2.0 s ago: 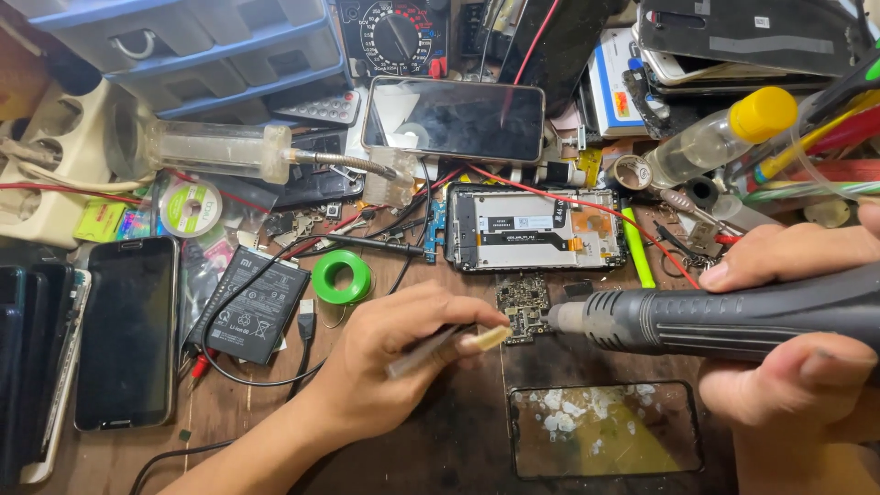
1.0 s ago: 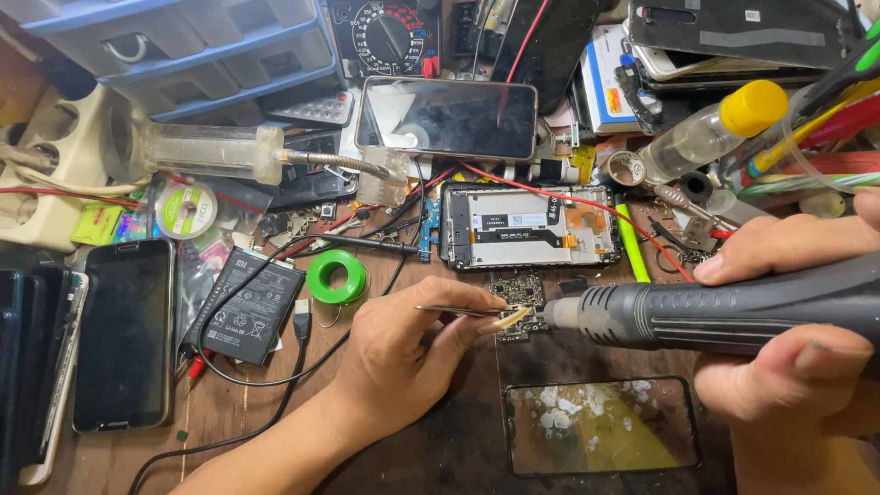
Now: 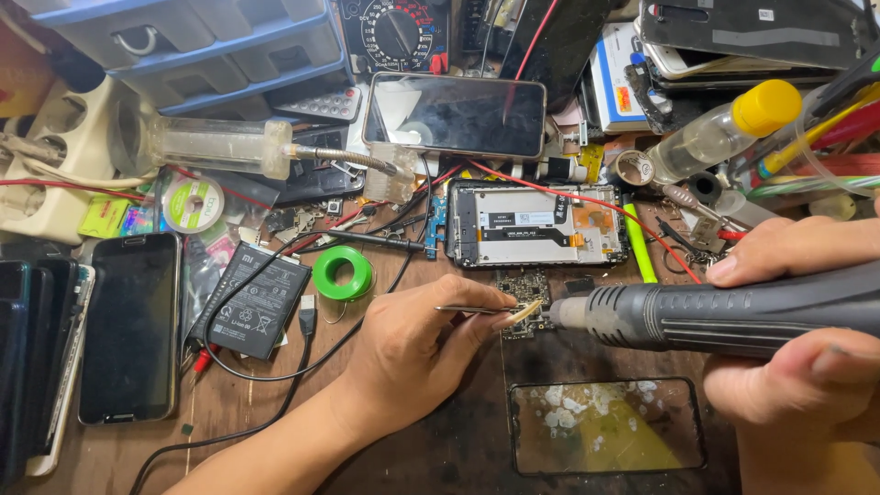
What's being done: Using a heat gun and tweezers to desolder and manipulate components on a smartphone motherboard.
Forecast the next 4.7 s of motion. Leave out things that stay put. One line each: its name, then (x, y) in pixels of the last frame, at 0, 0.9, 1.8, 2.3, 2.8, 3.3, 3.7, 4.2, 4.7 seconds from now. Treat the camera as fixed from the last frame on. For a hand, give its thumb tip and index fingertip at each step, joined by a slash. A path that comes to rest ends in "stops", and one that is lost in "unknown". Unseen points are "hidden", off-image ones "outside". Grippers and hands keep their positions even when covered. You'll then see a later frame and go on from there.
dark gray heat gun: (718, 315) (702, 319) (695, 322) (701, 322) (704, 321) (705, 319) (703, 320) (707, 317) (709, 316)
metal tweezers: (478, 309) (452, 315) (454, 314) (472, 345) (489, 345) (451, 330) (458, 314) (451, 298) (459, 296)
left hand: (504, 317)/(500, 303) (477, 323)/(474, 309) (481, 322)/(474, 308) (497, 351)/(501, 334) (512, 355)/(504, 337) (483, 333)/(475, 321) (489, 318)/(488, 307) (482, 306)/(477, 296) (472, 290)/(483, 280)
right hand: (832, 353)/(805, 318) (840, 367)/(789, 318) (845, 357)/(751, 297) (854, 352)/(757, 297) (854, 357)/(760, 300) (856, 355)/(756, 292) (847, 350)/(751, 297) (847, 345)/(760, 296) (849, 346)/(783, 293)

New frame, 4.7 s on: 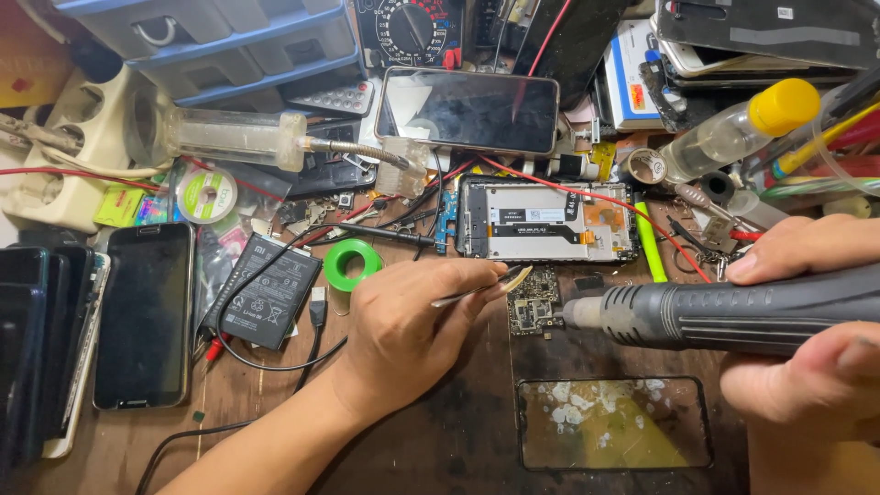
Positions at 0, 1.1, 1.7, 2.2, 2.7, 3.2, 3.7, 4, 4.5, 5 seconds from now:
metal tweezers: (470, 290) (470, 333) (483, 338) (490, 342) (483, 323) (476, 312) (471, 308) (471, 309) (479, 316) (440, 284)
left hand: (483, 285)/(494, 275) (497, 331)/(494, 320) (508, 340)/(508, 327) (504, 336)/(511, 328) (509, 324)/(506, 314) (509, 317)/(502, 309) (504, 315)/(497, 307) (505, 317)/(496, 305) (514, 323)/(501, 314) (474, 286)/(464, 274)
right hand: (864, 346)/(796, 293) (863, 359)/(781, 299) (857, 354)/(762, 293) (857, 351)/(765, 299) (849, 351)/(755, 291) (845, 355)/(772, 296) (847, 353)/(753, 292) (864, 361)/(762, 299) (872, 355)/(784, 303) (870, 344)/(798, 298)

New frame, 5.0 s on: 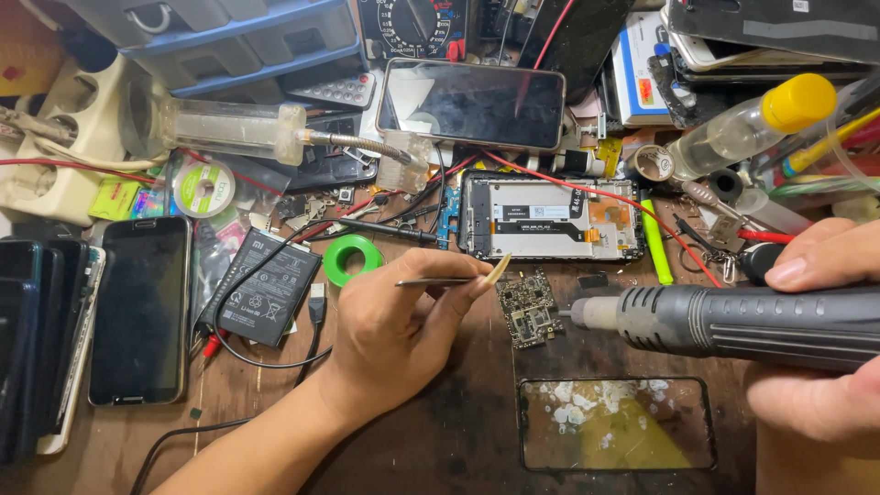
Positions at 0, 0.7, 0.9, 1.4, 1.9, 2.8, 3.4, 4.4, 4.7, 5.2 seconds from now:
dark gray heat gun: (726, 323) (729, 322) (730, 322) (737, 324) (731, 318) (737, 308) (737, 305) (740, 312) stops
metal tweezers: (443, 282) (443, 308) (437, 309) (476, 348) (492, 333) (439, 326) (468, 314) (508, 329) stops
smartphone motherboard: (528, 308) (519, 320) (516, 319) (522, 317) (519, 294) stops
left hand: (477, 285)/(467, 272) (469, 301)/(459, 305) (467, 301)/(459, 303) (502, 349)/(496, 345) (510, 334)/(518, 322) (486, 325)/(458, 330) (410, 315)/(411, 326) (460, 312)/(481, 319) (457, 315)/(475, 327) (452, 314)/(465, 331)
right hand: outside/(809, 300) outside/(796, 299) outside/(799, 300) outside/(803, 307) outside/(789, 296) outside/(790, 289) outside/(822, 301) outside/(794, 291) outside/(788, 291) outside/(787, 295)

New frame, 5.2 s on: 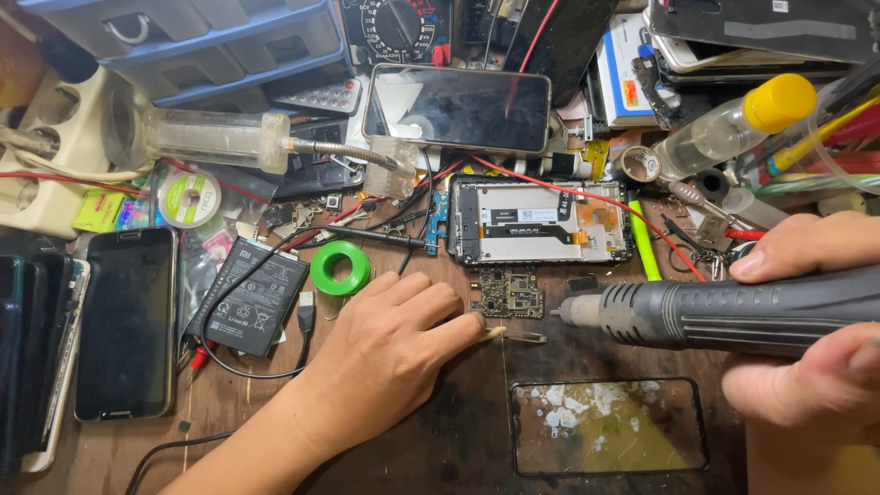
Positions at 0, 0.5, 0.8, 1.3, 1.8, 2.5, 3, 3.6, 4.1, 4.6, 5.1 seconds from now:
dark gray heat gun: (720, 313) (716, 304) (710, 296) (712, 296) (712, 298) (713, 297) (714, 297) (710, 307) stops
metal tweezers: (494, 334) (492, 326) (486, 303) (483, 301) (482, 300) (475, 289) (478, 291) (470, 307) (474, 316) stops
left hand: (440, 320)/(454, 337) (442, 311)/(450, 329) (431, 288)/(451, 303) (421, 284)/(443, 302) (420, 286)/(442, 300) (464, 276)/(443, 292) (446, 265)/(442, 290) (431, 285)/(432, 314) (425, 297)/(431, 329) stops
right hand: (870, 341)/(771, 295) (848, 339)/(824, 301) (833, 311)/(744, 286) (833, 312)/(762, 283) (823, 324)/(808, 304) (830, 318)/(809, 290) (836, 316)/(803, 296) (827, 341)/(816, 315) (836, 344)/(804, 308) (834, 344)/(814, 319) (837, 344)/(816, 320)

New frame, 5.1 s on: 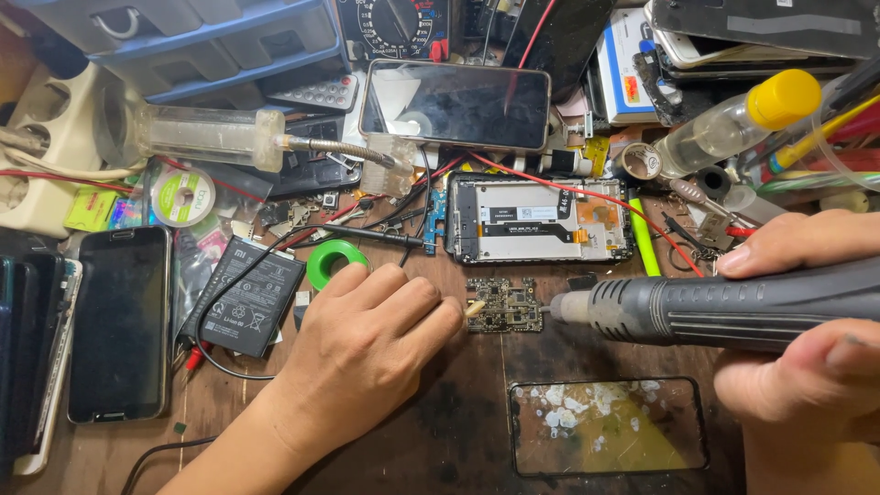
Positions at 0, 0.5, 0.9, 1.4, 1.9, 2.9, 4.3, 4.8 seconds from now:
metal tweezers: (473, 318) (473, 317) (472, 315) (484, 320) (485, 319) (484, 317) (495, 315) (493, 315)
left hand: (425, 298)/(426, 332) (429, 297)/(429, 331) (431, 299)/(429, 330) (456, 301)/(445, 329) (461, 301)/(450, 326) (451, 302)/(453, 320) (424, 309)/(451, 313) (423, 311)/(449, 314)
right hand: (845, 348)/(823, 323) (844, 348)/(798, 300) (844, 354)/(813, 327) (838, 343)/(803, 301) (838, 354)/(817, 326) (831, 342)/(811, 322) (825, 312)/(722, 265) (819, 310)/(744, 248)

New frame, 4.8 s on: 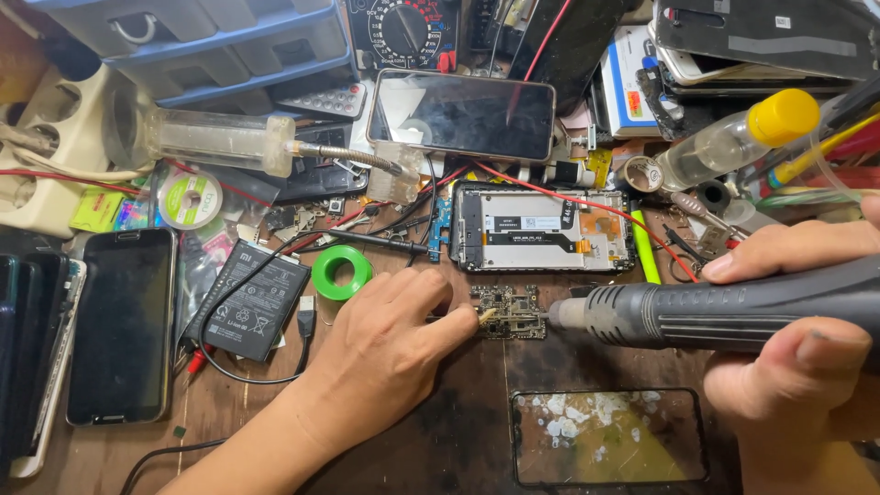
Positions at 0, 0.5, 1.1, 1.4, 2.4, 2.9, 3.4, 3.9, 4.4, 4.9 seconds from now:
dark gray heat gun: (715, 313) (715, 315) (713, 321) (711, 321) (706, 325) (703, 325) (700, 326) (695, 328) stops
right hand: (821, 321)/(746, 260) (832, 317)/(733, 280) (820, 337)/(753, 295) (831, 342)/(759, 293) (810, 350)/(786, 333) (815, 363)/(795, 341) (803, 355)/(793, 340) (803, 361)/(793, 343) (789, 364)/(785, 351) (799, 368)/(785, 349)

